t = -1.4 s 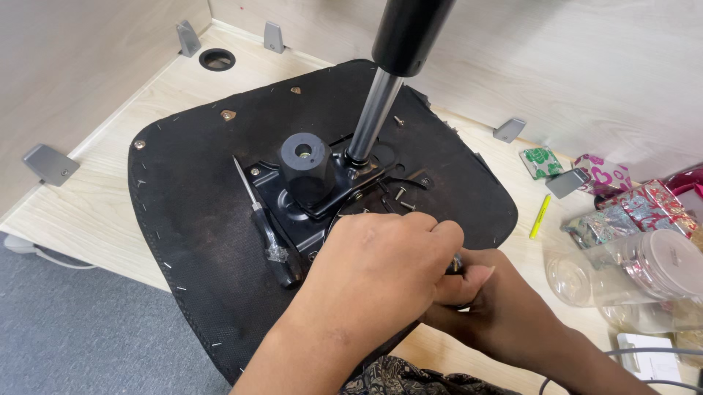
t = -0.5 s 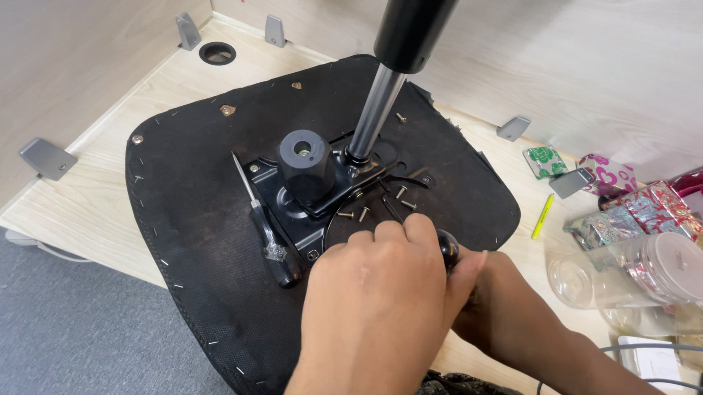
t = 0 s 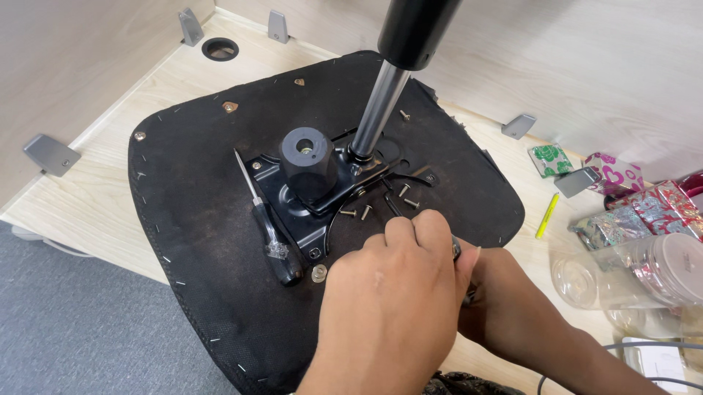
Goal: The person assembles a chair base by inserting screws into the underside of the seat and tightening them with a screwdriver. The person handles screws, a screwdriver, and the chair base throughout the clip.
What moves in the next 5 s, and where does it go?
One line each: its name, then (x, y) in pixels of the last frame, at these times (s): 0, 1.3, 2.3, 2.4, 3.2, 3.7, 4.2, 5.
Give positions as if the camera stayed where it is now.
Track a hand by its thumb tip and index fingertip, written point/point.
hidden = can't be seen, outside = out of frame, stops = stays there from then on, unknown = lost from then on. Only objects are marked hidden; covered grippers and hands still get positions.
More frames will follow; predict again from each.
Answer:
large black-handled screwdriver: (456, 252) (445, 277) (437, 277) (429, 271) (431, 255) (437, 254) (440, 246) (435, 252)
left hand: (475, 255)/(425, 257) (487, 240)/(466, 259) (479, 219)/(462, 250) (470, 216)/(457, 252) (474, 211)/(463, 257) (479, 208)/(468, 256) (481, 209)/(466, 255) (483, 212)/(468, 264)
right hand: (434, 306)/(424, 282) (435, 302)/(430, 266) (428, 320)/(428, 266) (422, 316)/(418, 292) (422, 319)/(425, 298) (422, 308)/(428, 289) (425, 321)/(425, 300) (420, 330)/(417, 295)

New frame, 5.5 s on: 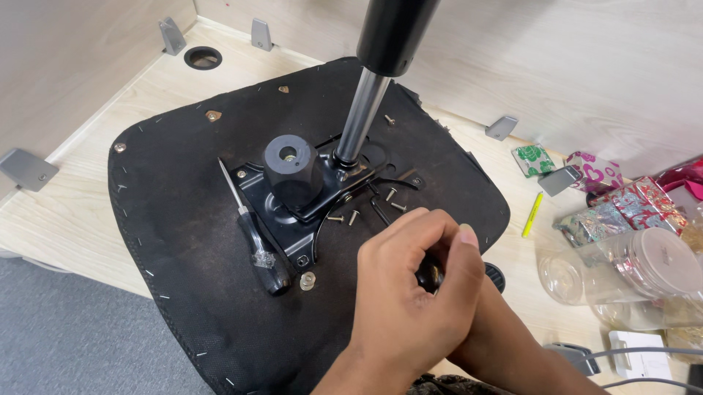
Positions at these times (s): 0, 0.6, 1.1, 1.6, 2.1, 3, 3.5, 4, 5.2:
large black-handled screwdriver: (428, 274) (438, 285) (447, 298) (438, 286) (438, 290) (444, 285) (467, 306) (444, 284) (448, 292)
left hand: (473, 233)/(462, 256) (491, 251)/(474, 278) (515, 284)/(485, 300) (479, 236)/(466, 268) (492, 253)/(457, 288) (509, 277)/(450, 304) (525, 337)/(445, 327) (495, 231)/(476, 256) (502, 224)/(475, 276)
right hand: (407, 315)/(408, 258) (434, 334)/(428, 293) (426, 331)/(424, 290) (408, 336)/(417, 256) (421, 337)/(423, 280) (417, 308)/(427, 269) (446, 362)/(439, 337) (409, 341)/(409, 314) (413, 329)/(414, 300)

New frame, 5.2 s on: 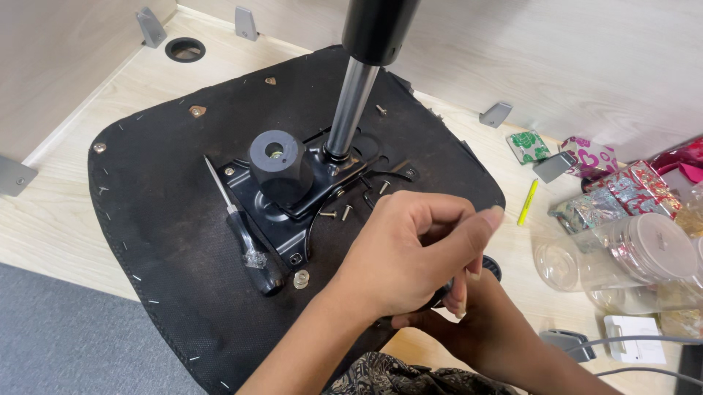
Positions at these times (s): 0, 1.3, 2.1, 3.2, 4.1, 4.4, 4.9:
large black-handled screwdriver: (442, 287) (429, 255) (428, 262) (440, 262) (443, 265) (444, 265) (435, 277)
left hand: (494, 218)/(467, 272) (468, 203)/(455, 232) (473, 218)/(463, 237) (506, 251)/(486, 281) (479, 256)/(421, 263) (488, 280)/(422, 259) (501, 244)/(472, 264)
right hand: (408, 325)/(408, 295) (421, 320)/(415, 291) (415, 313)/(412, 294) (411, 322)/(413, 283) (405, 313)/(410, 287) (411, 322)/(402, 311) (422, 320)/(426, 289)

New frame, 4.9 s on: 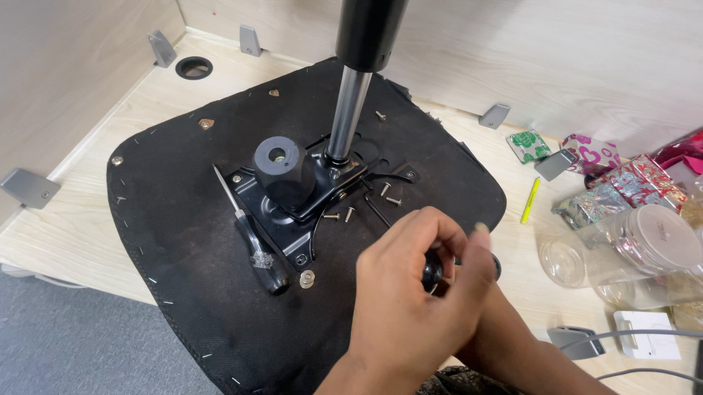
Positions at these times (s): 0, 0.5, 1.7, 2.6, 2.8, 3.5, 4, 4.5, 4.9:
large black-handled screwdriver: (432, 272) (428, 272) (416, 264) (406, 265) (406, 257) (411, 266) (398, 257) (422, 255) (425, 256)
left hand: (488, 235)/(462, 255) (494, 230)/(467, 254) (463, 218)/(450, 249) (446, 211)/(431, 242) (442, 206)/(430, 245) (453, 216)/(438, 234) (434, 207)/(428, 234) (470, 208)/(454, 219) (462, 209)/(448, 216)
right hand: (423, 316)/(427, 285) (419, 301)/(419, 280) (419, 310)/(415, 278) (407, 321)/(405, 290) (408, 317)/(405, 290) (407, 310)/(409, 286) (413, 322)/(404, 297) (423, 305)/(422, 291) (430, 303)/(441, 302)

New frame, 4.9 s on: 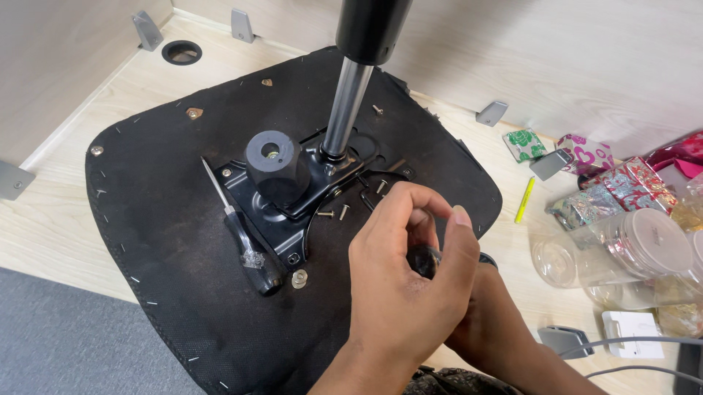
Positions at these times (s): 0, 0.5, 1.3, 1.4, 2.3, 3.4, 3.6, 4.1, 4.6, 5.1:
large black-handled screwdriver: (423, 261) (421, 263) (421, 261) (420, 263) (415, 256) (423, 254) (420, 267) (436, 260) (461, 274) (435, 276)
left hand: (465, 216)/(450, 224) (463, 213)/(449, 224) (459, 216)/(449, 222) (455, 213)/(449, 229) (461, 204)/(443, 230) (481, 224)/(455, 247) (474, 214)/(450, 250) (507, 225)/(476, 244) (533, 254)/(490, 289) (490, 228)/(471, 264)
right hand: (425, 308)/(437, 307) (423, 308)/(431, 305) (422, 312)/(428, 300) (421, 311)/(424, 297) (420, 299)/(409, 293) (415, 311)/(411, 291) (412, 316)/(415, 305) (415, 313)/(413, 297) (422, 326)/(415, 283) (417, 324)/(421, 288)

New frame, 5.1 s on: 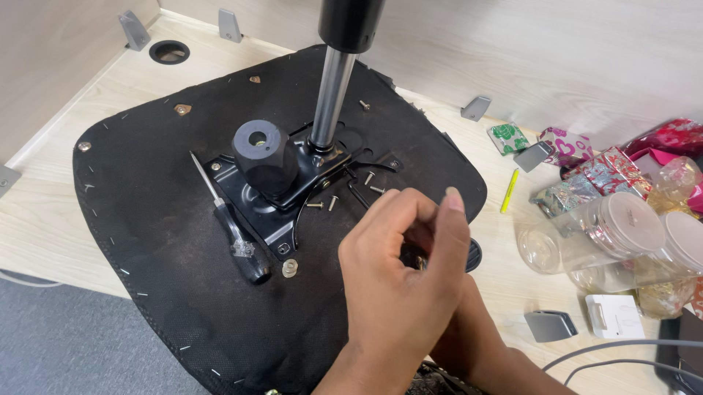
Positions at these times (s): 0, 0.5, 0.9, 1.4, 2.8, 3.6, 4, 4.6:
large black-handled screwdriver: (414, 257) (431, 243) (426, 252) (412, 257) (430, 248) (412, 233) (437, 247) (515, 160)
left hand: (457, 202)/(442, 238) (484, 214)/(448, 245) (492, 228)/(463, 248) (449, 192)/(435, 240) (473, 196)/(449, 230) (466, 210)/(431, 237) (494, 260)/(433, 265) (256, 228)/(248, 216)
right hand: (400, 308)/(404, 273) (408, 300)/(406, 270) (411, 308)/(407, 265) (413, 314)/(405, 292) (407, 296)/(412, 279) (384, 290)/(393, 242) (394, 286)/(405, 253) (509, 154)/(511, 146)

